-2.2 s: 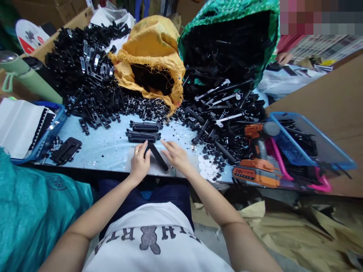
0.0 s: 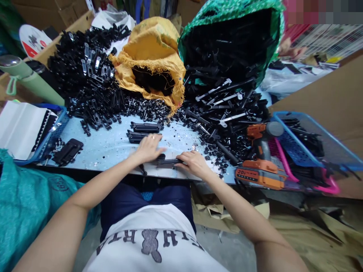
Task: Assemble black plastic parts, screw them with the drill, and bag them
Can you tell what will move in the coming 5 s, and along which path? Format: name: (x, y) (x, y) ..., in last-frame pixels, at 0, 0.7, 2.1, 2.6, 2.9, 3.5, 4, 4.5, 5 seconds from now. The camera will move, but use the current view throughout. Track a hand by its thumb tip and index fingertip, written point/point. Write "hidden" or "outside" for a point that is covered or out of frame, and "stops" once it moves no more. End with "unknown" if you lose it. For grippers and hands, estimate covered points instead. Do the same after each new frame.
black plastic channel piece: (152, 157) (152, 156) (152, 157) (157, 151) (162, 162) (163, 195) (142, 148) (140, 141) (140, 141)
black plastic lever arm: (173, 162) (178, 164) (178, 164) (175, 156) (175, 164) (181, 203) hidden hidden hidden
left hand: (163, 146)/(160, 137) (148, 115)/(148, 115) (139, 157)/(142, 152) (161, 159)/(159, 148) (164, 174)/(162, 158) (142, 191)/(162, 186) (154, 156)/(156, 146) (119, 103)/(113, 102) (107, 110)/(101, 115)
right hand: (176, 165)/(177, 159) (184, 123)/(182, 123) (168, 156)/(166, 158) (173, 161)/(181, 155) (175, 158)/(186, 158) (178, 174)/(160, 173) (155, 109)/(154, 105) (164, 88)/(166, 86) (158, 98)/(162, 95)

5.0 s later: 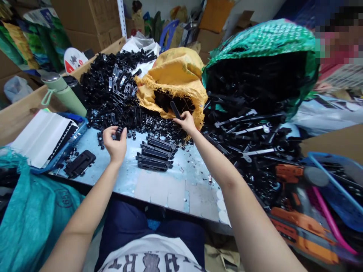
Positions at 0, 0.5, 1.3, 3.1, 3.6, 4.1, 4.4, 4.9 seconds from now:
black plastic channel piece: (176, 111) (189, 183) (177, 176) (165, 182) (165, 183) (166, 185) (162, 181) (157, 181)
black slotted plastic clip: (117, 134) (136, 149) (168, 175) (152, 185) (153, 188) hidden hidden hidden
left hand: (126, 129)/(119, 132) (161, 177)/(158, 177) (170, 185)/(172, 174) (154, 185)/(150, 174) (155, 188)/(150, 175) (165, 191)/(172, 185) (167, 185)/(170, 179) (173, 180)/(175, 182)
right hand: (175, 120)/(180, 116) (195, 190)/(194, 179) (177, 185)/(173, 170) unknown

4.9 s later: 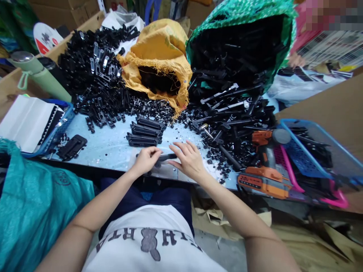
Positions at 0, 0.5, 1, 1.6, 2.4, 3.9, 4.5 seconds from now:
black plastic channel piece: (149, 156) (150, 157) (147, 159) (153, 156) (155, 156) (155, 158) (168, 205)
black slotted plastic clip: hidden hidden hidden (144, 162) (148, 165) hidden (160, 202)
black plastic lever arm: (167, 157) (170, 168) (167, 164) (180, 159) (180, 159) (172, 161) (187, 212)
left hand: (161, 151)/(163, 153) (165, 160)/(166, 156) (168, 169)/(163, 158) (214, 164)/(213, 166) (136, 157)/(141, 154) (168, 166)/(165, 155) (157, 188)/(162, 192)
right hand: (169, 161)/(171, 153) (174, 171)/(177, 168) (172, 167)/(174, 162) (228, 176)/(226, 172) (228, 162)/(232, 161) (173, 166)/(168, 156) (190, 201)/(182, 195)

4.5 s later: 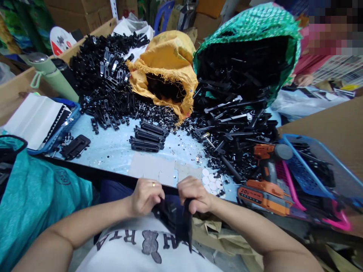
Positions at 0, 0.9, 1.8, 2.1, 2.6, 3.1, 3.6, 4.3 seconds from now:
black plastic channel piece: (169, 215) (139, 153) stops
black plastic channel piece: hidden hidden (186, 161) (177, 160) (172, 165) (168, 166) (165, 162) (162, 168)
black slotted plastic clip: hidden hidden (153, 171) (153, 160) (153, 161) (158, 159) (159, 160) (157, 176)
left hand: (159, 197)/(162, 200) (104, 139)/(98, 134) (150, 173)/(153, 169) (153, 165)/(153, 161) (152, 162)/(154, 157) (160, 160)/(162, 152) (158, 159)/(161, 148) (131, 153)/(139, 145)
right hand: (191, 212)/(183, 205) (160, 93)/(162, 96) (193, 166)/(192, 158) (174, 164)/(174, 153) (173, 170)/(172, 159) (169, 157)/(164, 148) (166, 163)/(165, 147) (204, 128)/(202, 126)

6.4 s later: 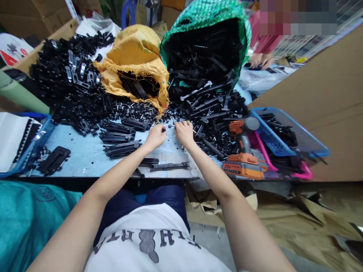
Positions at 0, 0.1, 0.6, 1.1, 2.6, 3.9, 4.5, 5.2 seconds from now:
black plastic channel piece: (146, 161) (146, 161) (144, 160) (145, 160) (143, 163) (154, 168) (157, 218) (119, 162)
black slotted plastic clip: (139, 172) (139, 172) (126, 172) (129, 172) hidden hidden hidden hidden
black plastic lever arm: (170, 166) (170, 166) (170, 166) (170, 166) (170, 166) (174, 167) (167, 224) hidden
left hand: (164, 133)/(165, 131) (148, 138)/(148, 136) (129, 159)/(128, 157) (129, 156)/(131, 154) (138, 168)/(137, 172) (149, 162)/(143, 167) (134, 206)/(148, 209) (130, 151)/(120, 137)
right hand: (177, 129)/(176, 128) (176, 126)/(175, 127) (163, 146)/(161, 146) (146, 154)/(142, 151) (131, 166)/(126, 158) (152, 179)/(154, 162) (174, 203)/(165, 209) (251, 138)/(262, 137)

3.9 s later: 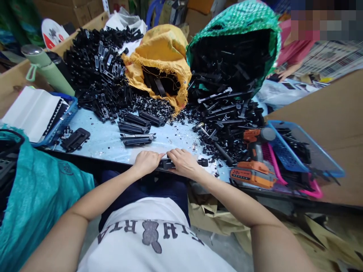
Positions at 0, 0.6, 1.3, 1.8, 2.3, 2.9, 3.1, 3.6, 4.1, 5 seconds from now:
orange cordless drill: (256, 156) (256, 156) (256, 156) (255, 159) (279, 155) (159, 98) (155, 97) (155, 104) (147, 112) (130, 129)
black plastic channel piece: (164, 162) (169, 206) (134, 152) (134, 152) (134, 152) (134, 152) (134, 152) (134, 152) (134, 152) hidden
black plastic lever arm: (187, 163) (185, 209) hidden hidden hidden hidden hidden hidden hidden hidden
left hand: (164, 155)/(155, 159) (157, 187)/(163, 196) (147, 142)/(138, 128) (159, 134)/(152, 123) (163, 131)/(157, 121) (167, 135)/(160, 122) (168, 135)/(160, 122) (168, 135)/(160, 121) (160, 149)/(152, 134) (160, 149)/(152, 134)
right hand: (164, 171)/(168, 156) (195, 190)/(180, 198) (267, 148)/(278, 150) (243, 141)/(247, 145) (256, 132)/(262, 133) (151, 108)/(154, 104) (149, 107)/(152, 104) (149, 115)/(151, 114) (142, 124)/(145, 122) (126, 142)/(129, 138)

